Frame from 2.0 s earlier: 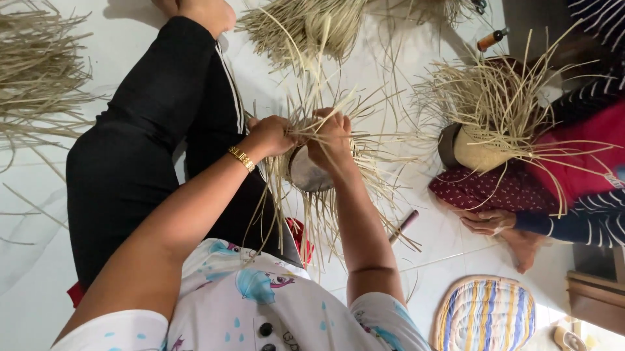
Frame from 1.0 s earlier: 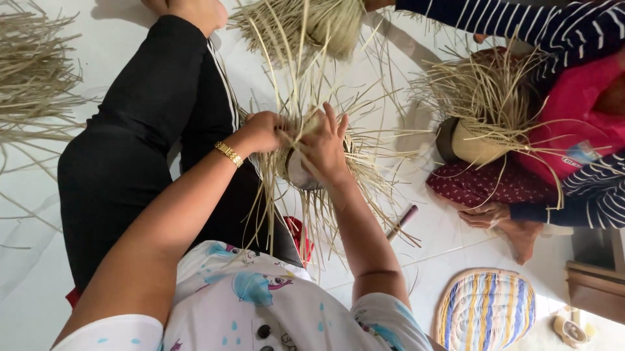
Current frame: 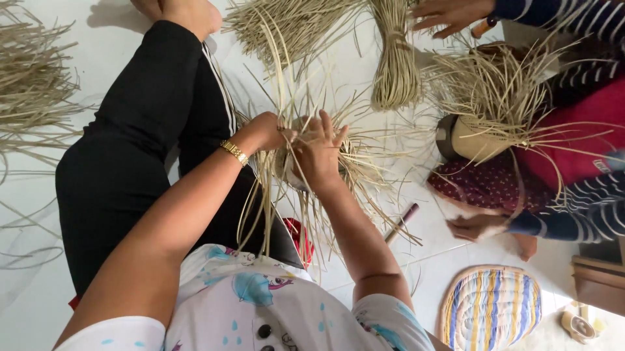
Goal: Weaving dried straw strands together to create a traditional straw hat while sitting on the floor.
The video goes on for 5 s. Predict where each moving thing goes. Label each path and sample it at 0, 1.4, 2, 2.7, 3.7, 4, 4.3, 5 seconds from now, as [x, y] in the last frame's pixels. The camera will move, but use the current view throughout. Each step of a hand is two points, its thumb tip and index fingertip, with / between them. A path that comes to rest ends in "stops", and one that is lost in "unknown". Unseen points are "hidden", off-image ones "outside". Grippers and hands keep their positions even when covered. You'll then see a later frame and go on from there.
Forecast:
left hand: [292, 143]/[276, 129] [292, 112]/[263, 124] [296, 139]/[277, 135] [299, 139]/[272, 140] [297, 151]/[274, 129] [283, 148]/[264, 127] [263, 139]/[250, 138] [256, 140]/[254, 143]
right hand: [289, 134]/[295, 130] [263, 194]/[262, 192] [299, 146]/[298, 147] [299, 139]/[302, 140] [246, 182]/[246, 179] [236, 192]/[226, 190] [259, 169]/[243, 168] [282, 128]/[277, 124]

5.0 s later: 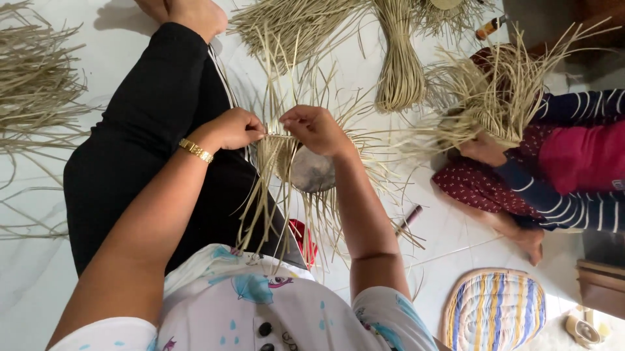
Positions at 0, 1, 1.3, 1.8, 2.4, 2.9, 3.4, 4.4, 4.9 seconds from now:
left hand: [261, 137]/[258, 141] [263, 134]/[263, 138] [265, 136]/[264, 138] [266, 134]/[262, 136] [265, 137]/[256, 139] [269, 136]/[267, 136] [265, 134]/[270, 131] [275, 140]/[273, 140] [276, 139]/[275, 139]
right hand: [287, 125]/[281, 122] [288, 162]/[268, 127] [264, 117]/[291, 131] [293, 134]/[295, 130] [287, 138]/[281, 141] [276, 132]/[285, 129] [287, 134]/[284, 130] [279, 132]/[280, 132] [279, 135]/[283, 131]

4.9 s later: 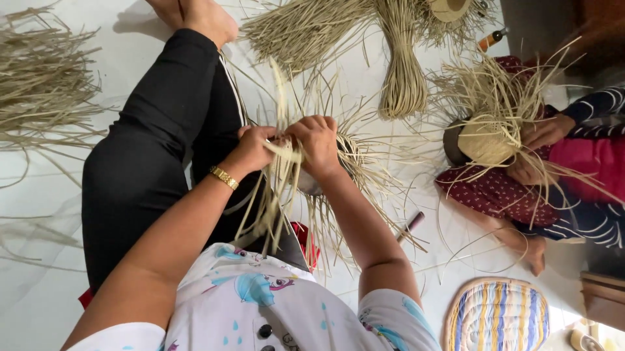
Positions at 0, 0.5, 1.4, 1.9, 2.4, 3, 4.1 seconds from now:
left hand: [281, 142]/[280, 142] [291, 141]/[276, 146] [290, 143]/[285, 141] [291, 144]/[286, 143] [299, 145]/[289, 140] stops
right hand: [284, 138]/[289, 134] [288, 142]/[293, 141] [288, 148]/[292, 140] [298, 137]/[302, 137] [300, 134]/[300, 136] [298, 139]/[304, 143] [309, 132]/[310, 133]

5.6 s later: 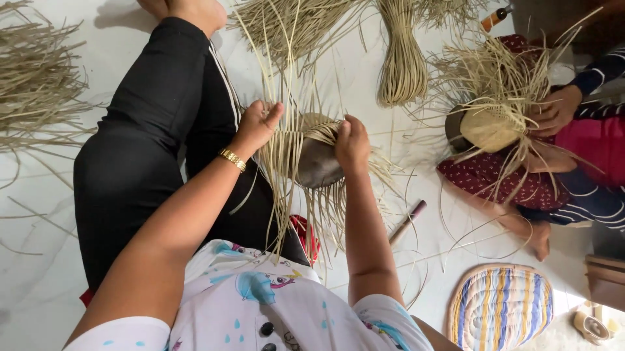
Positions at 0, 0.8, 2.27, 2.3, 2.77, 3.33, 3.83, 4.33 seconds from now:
single dried straw strand: hidden hidden [309, 40] [309, 40] [236, 105] [217, 198] [234, 188] [123, 147]
left hand: [281, 104]/[272, 118] [173, 62]/[202, 72] [190, 71]/[210, 80] [189, 69]/[209, 78] [225, 74]/[261, 92] [190, 220]/[217, 237] [182, 276]/[171, 313] outside
right hand: [343, 125]/[344, 119] [433, 87]/[438, 85] [303, 31]/[298, 35] [306, 28]/[302, 28] [238, 125]/[231, 122] [218, 215]/[198, 204] [298, 108]/[291, 108] [506, 94]/[500, 89]

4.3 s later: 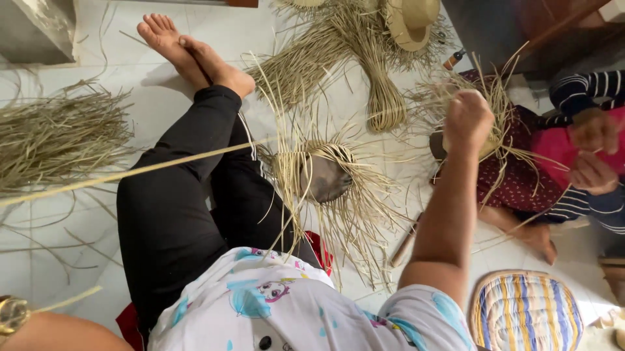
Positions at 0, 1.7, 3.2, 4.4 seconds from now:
single dried straw strand: [125, 175] [198, 226] [307, 128] [291, 152]
right hand: [463, 98]/[457, 95] [277, 240]/[274, 245] [325, 132]/[322, 131] [290, 155]/[289, 157]

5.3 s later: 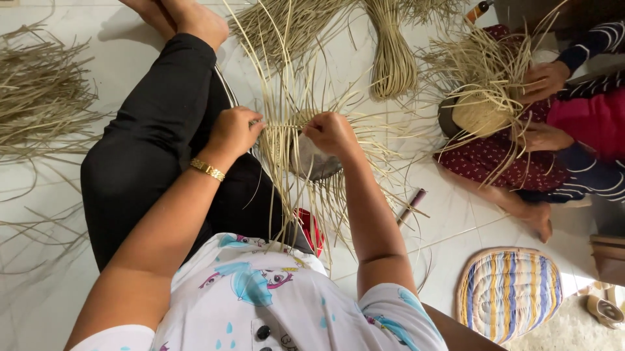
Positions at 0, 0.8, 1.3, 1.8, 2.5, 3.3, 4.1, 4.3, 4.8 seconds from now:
left hand: [263, 124]/[261, 118] [260, 131]/[262, 129] [264, 133]/[263, 129] [265, 130]/[263, 131] [262, 130]/[261, 131] [263, 130]/[263, 133] [262, 123]/[263, 128] [271, 133]/[268, 127] [270, 132]/[268, 130]
right hand: [306, 132]/[310, 136] [296, 123]/[294, 122] [269, 127]/[269, 129] [282, 147]/[269, 134] [319, 141]/[315, 130] [272, 127]/[271, 111] [281, 127]/[284, 132] [271, 124]/[286, 125] [279, 138]/[283, 140]

